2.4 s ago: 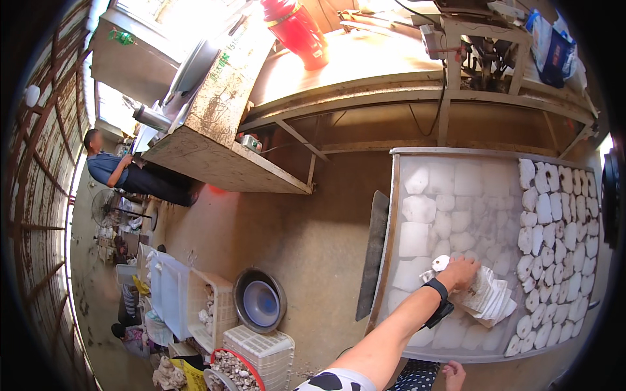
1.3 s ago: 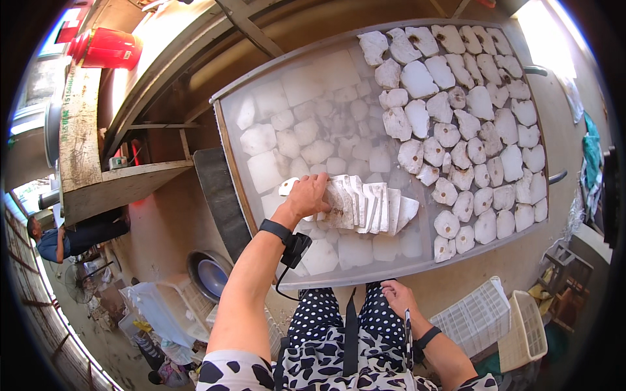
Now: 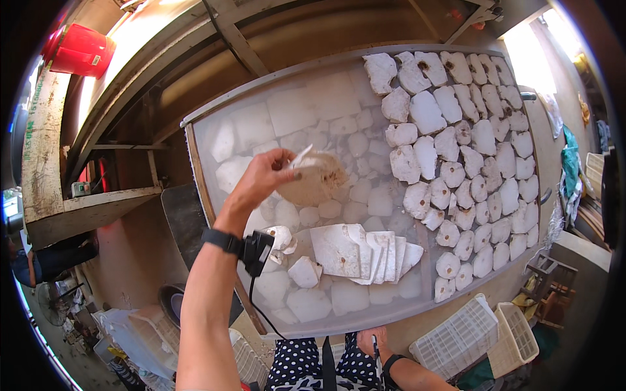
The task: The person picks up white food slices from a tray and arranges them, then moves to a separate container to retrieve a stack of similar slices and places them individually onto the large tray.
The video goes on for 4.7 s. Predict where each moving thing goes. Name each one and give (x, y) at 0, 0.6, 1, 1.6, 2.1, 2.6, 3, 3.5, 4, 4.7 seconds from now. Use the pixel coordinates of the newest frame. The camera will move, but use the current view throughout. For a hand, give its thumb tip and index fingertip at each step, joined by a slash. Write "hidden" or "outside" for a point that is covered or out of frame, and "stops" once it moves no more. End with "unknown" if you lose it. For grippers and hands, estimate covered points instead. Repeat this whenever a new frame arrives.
brown-stained white slice: (313, 180) (320, 159) (333, 106) (345, 84) stops
large white slice with brown spot: (331, 179) (330, 176) (324, 170) (324, 170) (317, 161) (303, 98) stops
large white slice with brown spot: (335, 249) (335, 249) (335, 249) (335, 249) (335, 249) (335, 249) (335, 249) (337, 254) (299, 212) (251, 139)
left hand: (299, 173)/(296, 162) (312, 186)/(312, 141) (331, 133)/(325, 97) (340, 109)/(343, 83) (317, 190)/(313, 145) (306, 128)/(297, 101) (310, 123)/(301, 100) (332, 237)/(341, 214) (286, 199)/(291, 182) (261, 164)/(244, 137)

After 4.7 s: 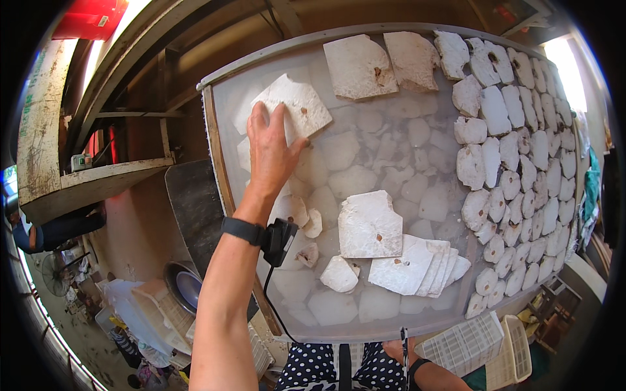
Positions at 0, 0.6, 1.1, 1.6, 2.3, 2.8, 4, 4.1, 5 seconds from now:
large white slice with brown spot: (291, 108) (305, 75) (301, 79) stops
notched white slice: (370, 225) (370, 225) (374, 230) (268, 136) (248, 94) stops
square white slice: (401, 266) (401, 266) (401, 266) (401, 266) (401, 266) (401, 266) (384, 249) (344, 215) (263, 146)
left hand: (299, 140)/(282, 105) (300, 105)/(299, 69) (369, 211)/(369, 192) (241, 140)/(236, 131) (243, 122)/(223, 104) (239, 121)/(221, 104) (355, 248)/(349, 244) (311, 226)/(308, 225) (268, 176)/(255, 156)

